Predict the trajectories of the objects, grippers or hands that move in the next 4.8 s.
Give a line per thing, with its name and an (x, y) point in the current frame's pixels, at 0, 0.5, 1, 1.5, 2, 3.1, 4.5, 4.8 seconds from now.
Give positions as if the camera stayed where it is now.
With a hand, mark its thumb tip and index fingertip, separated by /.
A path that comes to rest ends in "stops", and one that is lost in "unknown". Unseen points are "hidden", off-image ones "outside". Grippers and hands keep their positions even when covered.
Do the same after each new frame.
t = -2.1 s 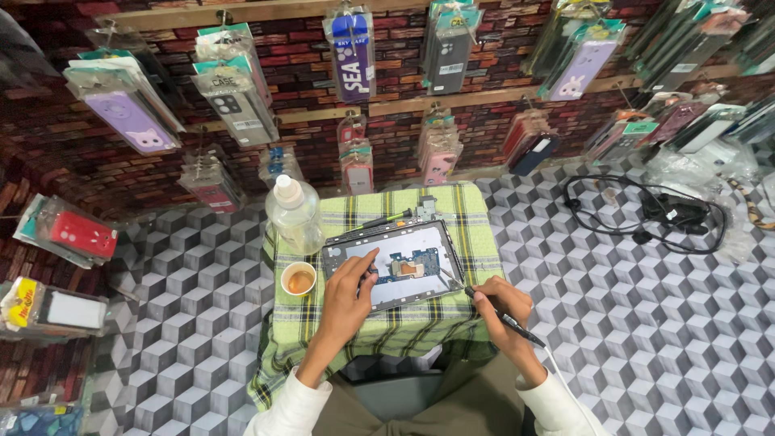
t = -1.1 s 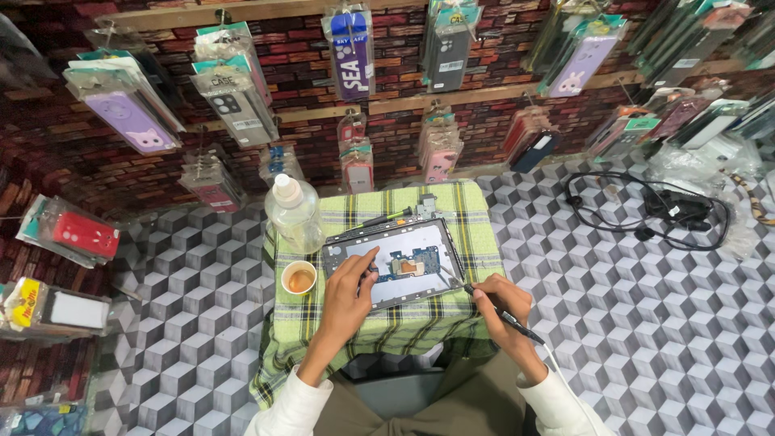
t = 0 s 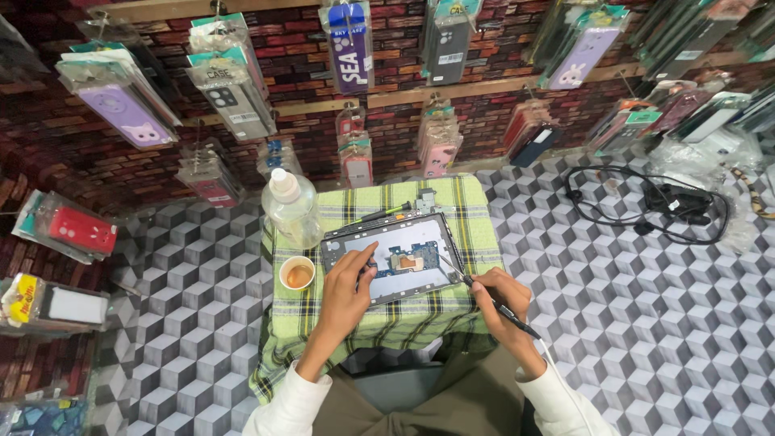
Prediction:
right hand: (476, 282)/(475, 280) (474, 282)/(472, 277) (474, 283)/(471, 277) (472, 281)/(471, 277) (468, 283)/(470, 279) stops

